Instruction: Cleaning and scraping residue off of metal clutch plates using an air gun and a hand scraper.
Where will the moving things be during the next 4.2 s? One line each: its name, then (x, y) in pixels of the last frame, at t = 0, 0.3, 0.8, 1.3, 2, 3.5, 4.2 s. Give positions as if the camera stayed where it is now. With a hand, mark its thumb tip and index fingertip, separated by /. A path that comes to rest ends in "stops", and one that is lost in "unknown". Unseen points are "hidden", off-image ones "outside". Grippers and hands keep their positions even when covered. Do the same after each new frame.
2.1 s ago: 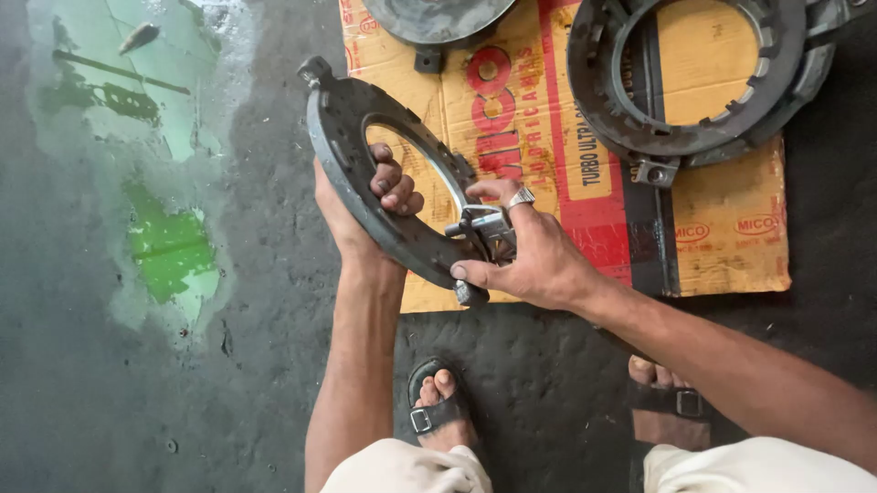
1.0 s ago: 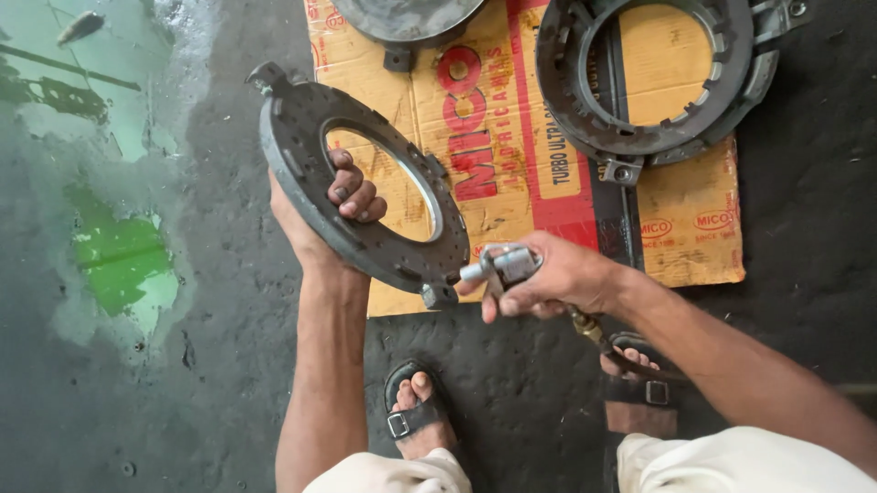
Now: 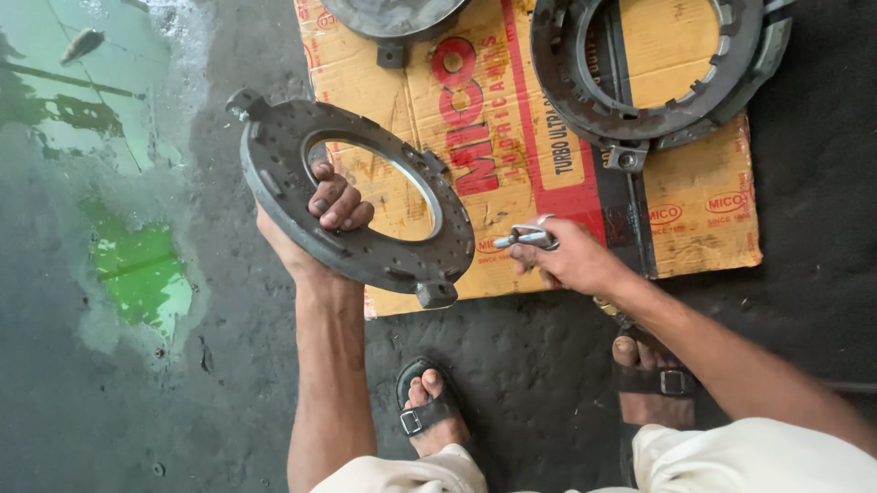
left hand: (271, 169)/(317, 173) (277, 183)/(314, 186) (275, 193)/(316, 192) (276, 204)/(318, 193) (273, 205)/(307, 200) (276, 214)/(315, 209) (287, 221)/(328, 212)
right hand: (512, 251)/(515, 248) (484, 332)/(435, 286) (477, 305)/(437, 293) (446, 301)/(408, 286) (452, 289)/(418, 271) (470, 220)/(447, 199) (471, 218)/(458, 195)

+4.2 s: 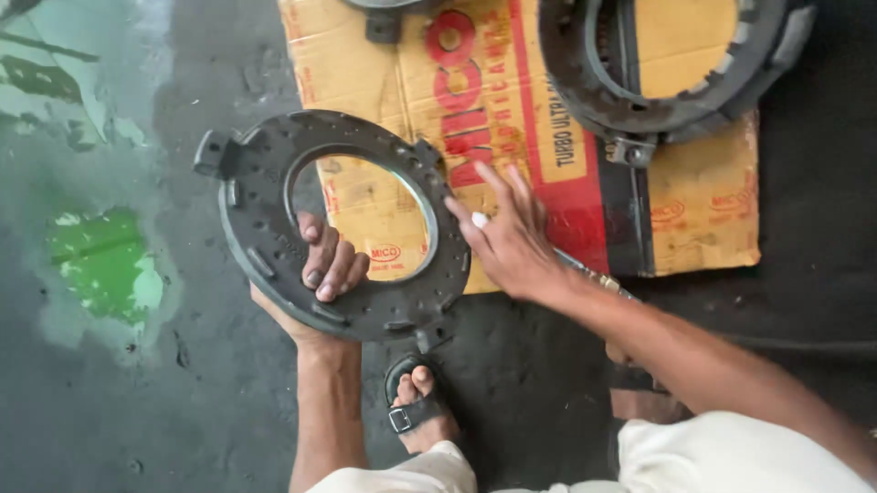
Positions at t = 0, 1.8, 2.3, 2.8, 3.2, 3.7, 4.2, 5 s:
metal clutch pressure plate ring with three lugs: (345, 226) hidden hidden hidden (276, 229) (225, 269) (226, 244) (229, 216)
silver air blow gun with hose: (566, 259) (566, 259) (566, 259) (566, 259) (566, 259) (469, 290) (426, 258) (352, 184)
right hand: (468, 229)/(452, 202) (700, 342)/(689, 340) (696, 333)/(689, 333) (552, 261)/(570, 229) (476, 236)/(484, 225) (495, 332)/(443, 290) (431, 300)/(431, 315) (326, 218)/(323, 220)

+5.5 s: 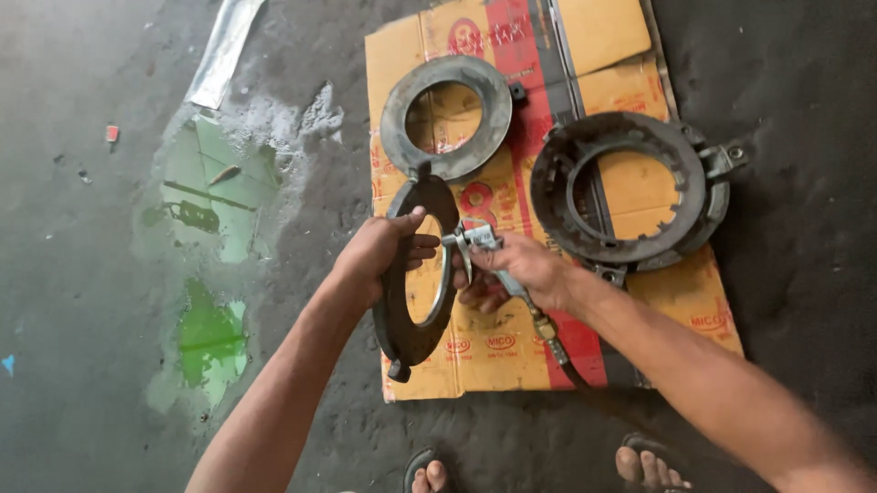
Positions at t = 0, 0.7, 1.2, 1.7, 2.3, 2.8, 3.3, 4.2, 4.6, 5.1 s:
silver air blow gun with hose: (482, 242) (463, 220) (453, 230) (456, 235) (421, 250) (410, 269) (416, 260) (416, 295) (418, 308) (430, 314)
left hand: (420, 209)/(428, 226) (419, 203)/(431, 221) (391, 177)/(424, 202) (381, 180)/(414, 213) (384, 182)/(412, 202) (390, 181)/(421, 203) (389, 182)/(419, 200) (393, 183)/(421, 208) (391, 183)/(420, 204) (379, 184)/(408, 206)
right hand: (469, 252)/(461, 262) (458, 227)/(453, 246) (447, 244)/(451, 259) (447, 249)/(455, 262) (419, 271)/(425, 282) (408, 290)/(412, 296) (413, 283)/(418, 291) (414, 316)/(414, 317) (413, 321)/(410, 318) (424, 324)/(420, 329)

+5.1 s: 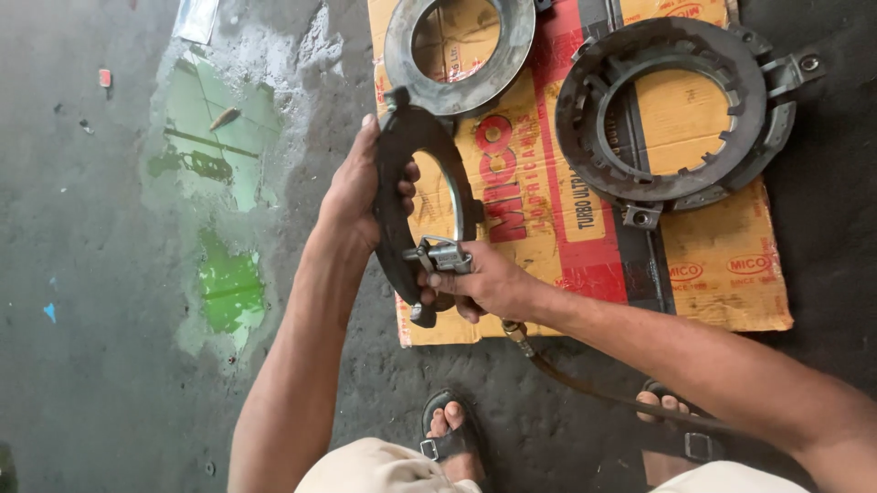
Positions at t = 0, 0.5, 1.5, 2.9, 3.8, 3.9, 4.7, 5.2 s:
metal clutch pressure plate ring with three lugs: (426, 205) (423, 207) (424, 208) (418, 213) (418, 213) (418, 213) (421, 221) (424, 223)
silver air blow gun with hose: (447, 257) (451, 263) (445, 250) (438, 211) (435, 181) (432, 185) (435, 196) (519, 268)
left hand: (368, 115)/(406, 140) (359, 123)/(399, 145) (355, 128)/(396, 147) (350, 134)/(390, 155) (347, 138)/(384, 153) (347, 138)/(386, 151) (352, 146)/(391, 160) (353, 152)/(400, 169)
right hand: (429, 277)/(426, 281) (432, 282)/(434, 293) (431, 267)/(433, 285) (419, 227)/(431, 250) (414, 196)/(423, 221) (413, 199)/(418, 223) (418, 212)/(416, 231) (504, 279)/(507, 297)

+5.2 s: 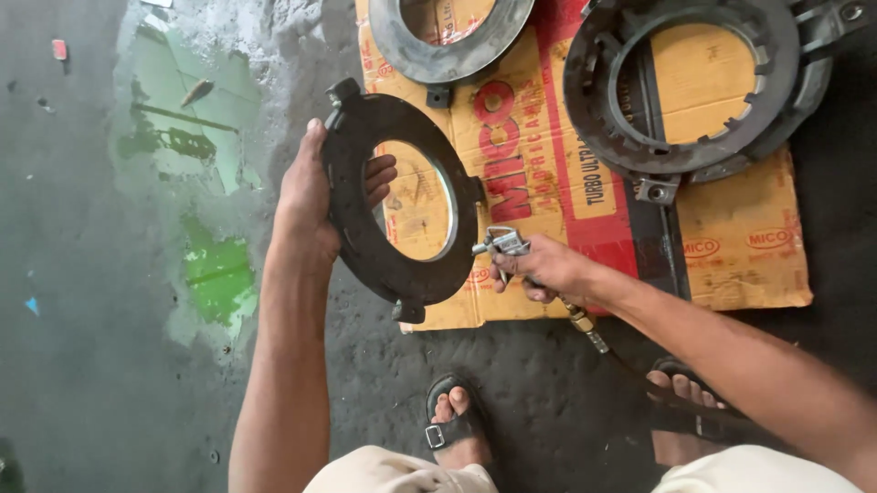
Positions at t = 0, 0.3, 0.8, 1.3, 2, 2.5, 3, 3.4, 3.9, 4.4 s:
metal clutch pressure plate ring with three lugs: (400, 200) (404, 200) (403, 206) (394, 207) (403, 207) (392, 223) (393, 237) (393, 231) (386, 230) (395, 228)
silver air blow gun with hose: (507, 245) (511, 246) (498, 239) (498, 192) (540, 191) stops
flat scraper blade with yellow end: hidden hidden hidden (380, 342) (380, 342) (380, 342) (373, 340) (406, 336) (457, 331) (488, 230)
left hand: (311, 120)/(370, 138) (315, 124)/(374, 137) (320, 127)/(375, 142) (305, 133)/(361, 143) (334, 141)/(387, 154) (317, 191)/(354, 203) (323, 216)/(355, 223) (326, 214)/(356, 219) (322, 215)/(356, 216) (330, 215)/(364, 215)
right hand: (490, 258)/(494, 276) (497, 259)/(502, 279) (482, 248)/(485, 264) (489, 204)/(489, 216) (512, 266)/(517, 241) (472, 408)/(476, 397) (405, 376)/(397, 362) (411, 375)/(401, 344) (481, 360)/(483, 349) (501, 253)/(512, 236)

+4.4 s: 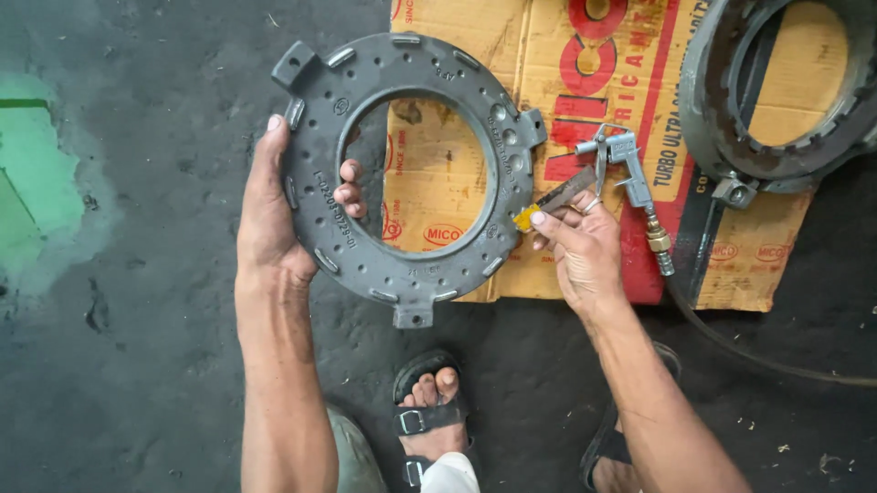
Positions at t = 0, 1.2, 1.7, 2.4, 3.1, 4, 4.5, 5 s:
metal clutch pressure plate ring with three lugs: (408, 168) (401, 170) (414, 175) (536, 174) (485, 192) (480, 190) (482, 200) (487, 193)
flat scraper blade with yellow end: (555, 199) (565, 189) (600, 217) (761, 200) (635, 196) (609, 230) (598, 244) (613, 213)
left hand: (272, 119)/(338, 129) (262, 126)/(327, 135) (279, 131)/(347, 143) (587, 298)/(605, 202) (475, 295)/(521, 258) (478, 324)/(518, 259) stops
right hand: (536, 218)/(549, 196) (542, 205)/(554, 197) (610, 235)/(588, 207) (764, 214)/(753, 183) (604, 214)/(605, 208) (589, 231)/(600, 230) (592, 228)/(607, 241) (598, 212)/(611, 217)

